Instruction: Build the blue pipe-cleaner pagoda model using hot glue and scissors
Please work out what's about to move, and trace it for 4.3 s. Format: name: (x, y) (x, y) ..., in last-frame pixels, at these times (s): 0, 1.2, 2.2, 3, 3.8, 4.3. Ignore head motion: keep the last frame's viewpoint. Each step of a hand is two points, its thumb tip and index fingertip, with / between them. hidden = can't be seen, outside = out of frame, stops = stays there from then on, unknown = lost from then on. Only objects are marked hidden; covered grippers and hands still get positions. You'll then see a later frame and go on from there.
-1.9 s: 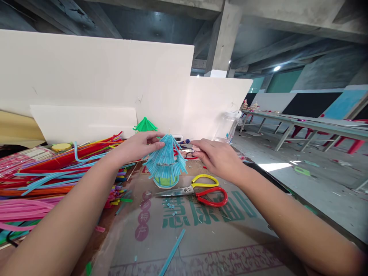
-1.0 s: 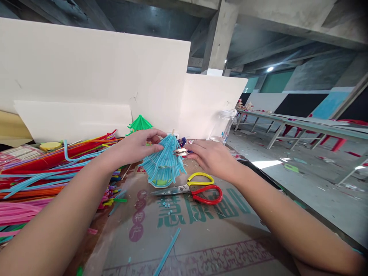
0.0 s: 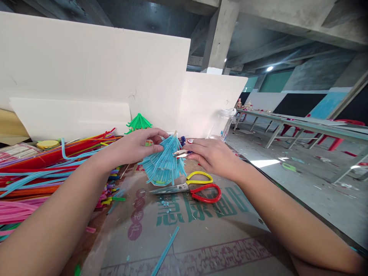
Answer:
small metal snips: (182, 153) (183, 153) (188, 147) (187, 146) (184, 153) (185, 152)
left hand: (165, 148)/(170, 140) (166, 146)/(171, 138) (144, 128)/(147, 125) (171, 149)/(171, 138) (174, 147)/(174, 140) (173, 147)/(170, 140)
right hand: (188, 156)/(182, 151) (189, 156)/(183, 150) (193, 149)/(187, 141) (192, 150)/(187, 142) (188, 158)/(184, 149) (189, 155)/(185, 150)

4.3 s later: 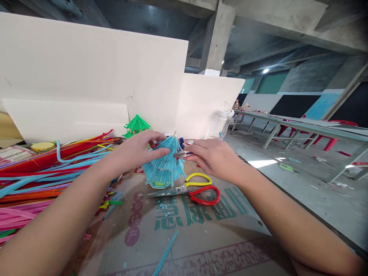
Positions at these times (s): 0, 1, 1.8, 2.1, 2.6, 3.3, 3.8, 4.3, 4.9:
left hand: (171, 149)/(168, 142) (169, 150)/(165, 143) (172, 150)/(173, 141) (173, 151)/(174, 141) (174, 152)/(175, 142) (176, 153)/(177, 143) (174, 151)/(176, 142) (173, 151)/(176, 142) (172, 150)/(173, 141)

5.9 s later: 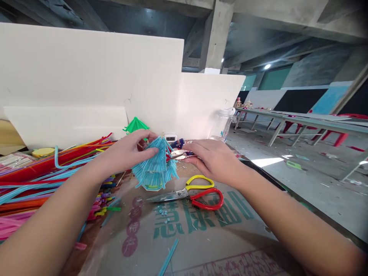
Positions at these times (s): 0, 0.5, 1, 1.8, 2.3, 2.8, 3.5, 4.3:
left hand: (160, 149)/(158, 144) (164, 153)/(165, 146) (164, 154)/(166, 146) (163, 152)/(165, 145) (164, 153)/(165, 146) (166, 154)/(167, 147) stops
right hand: (186, 160)/(184, 151) (182, 163)/(183, 154) (183, 162)/(183, 155) (182, 162)/(181, 154) (181, 163)/(180, 156) (183, 162)/(181, 157) (181, 165)/(180, 158) (186, 158)/(184, 150)

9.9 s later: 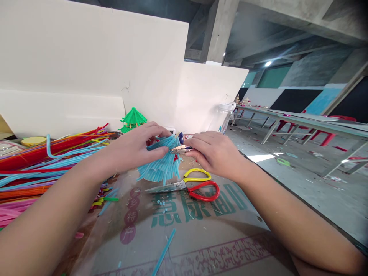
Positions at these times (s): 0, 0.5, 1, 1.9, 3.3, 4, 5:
blue pipe-cleaner pagoda: (161, 159) (159, 158) (161, 159) (162, 159) (162, 160) (158, 158) (154, 153)
small metal snips: (182, 149) (190, 145) (183, 145) (184, 147) (181, 148) (184, 147) (178, 149)
left hand: (170, 148)/(172, 140) (165, 147)/(169, 138) (167, 149)/(172, 140) (167, 149)/(173, 141) (167, 151)/(173, 141) (162, 146)/(168, 139) (162, 141)/(160, 134)

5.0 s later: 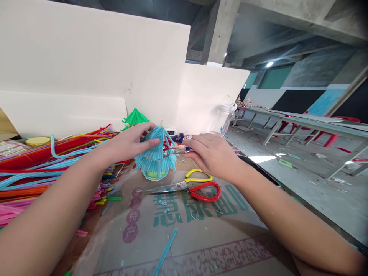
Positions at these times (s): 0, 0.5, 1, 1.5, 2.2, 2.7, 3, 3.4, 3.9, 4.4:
blue pipe-cleaner pagoda: (156, 153) (163, 157) (163, 158) (162, 158) (162, 158) (158, 165) stops
small metal snips: (180, 150) (178, 152) (179, 153) (181, 153) (179, 157) (180, 156) (181, 156) (180, 157) (180, 155) (179, 158)
left hand: (164, 141)/(162, 135) (172, 147)/(172, 136) (173, 148)/(173, 136) (172, 147)/(172, 136) (174, 150)/(176, 144) (171, 145)/(174, 138) (174, 148)/(177, 140) stops
right hand: (184, 155)/(183, 146) (185, 154)/(185, 147) (186, 155)/(185, 149) (185, 156)/(184, 148) (184, 160)/(185, 153) (184, 161)/(182, 152) (185, 161)/(184, 154) (186, 161)/(186, 157) (186, 161)/(182, 153) (184, 163)/(183, 156)

